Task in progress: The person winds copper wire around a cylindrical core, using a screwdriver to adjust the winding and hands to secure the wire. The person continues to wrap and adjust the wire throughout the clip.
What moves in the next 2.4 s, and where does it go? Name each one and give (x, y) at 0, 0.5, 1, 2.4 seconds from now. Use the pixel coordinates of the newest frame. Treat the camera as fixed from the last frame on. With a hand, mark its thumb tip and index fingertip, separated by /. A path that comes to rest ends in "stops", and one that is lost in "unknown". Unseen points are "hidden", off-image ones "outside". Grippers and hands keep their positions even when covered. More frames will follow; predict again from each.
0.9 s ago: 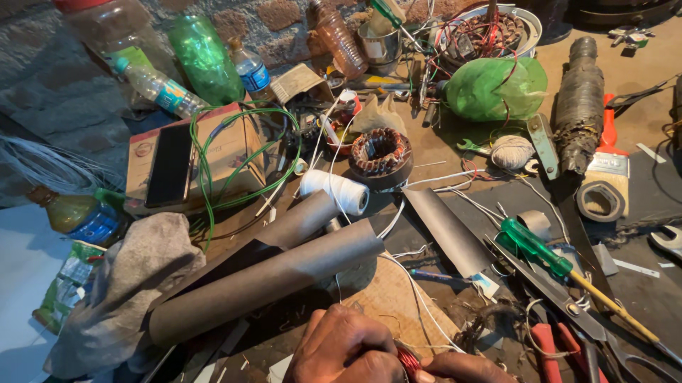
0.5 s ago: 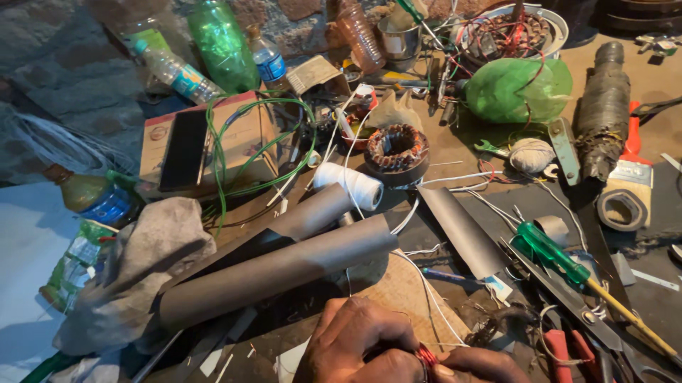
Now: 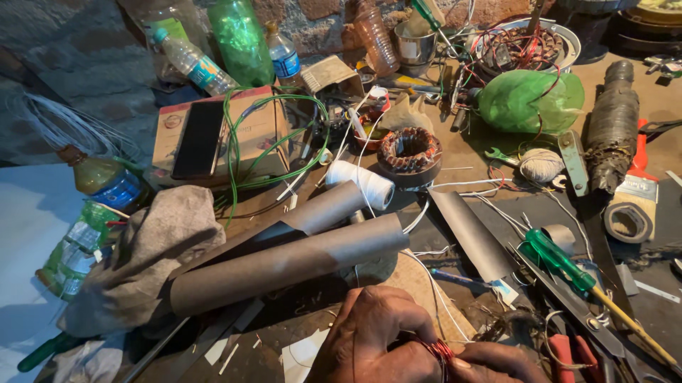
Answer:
copper wire coil on cylindrical core: (432, 360) (433, 365) (421, 365) (422, 374)
left hand: (436, 378)/(421, 370) (427, 363)/(418, 353) (412, 365)/(415, 305) outside
right hand: (460, 372)/(473, 359) (461, 373)/(470, 358) (473, 375)/(488, 359) outside/(437, 368)

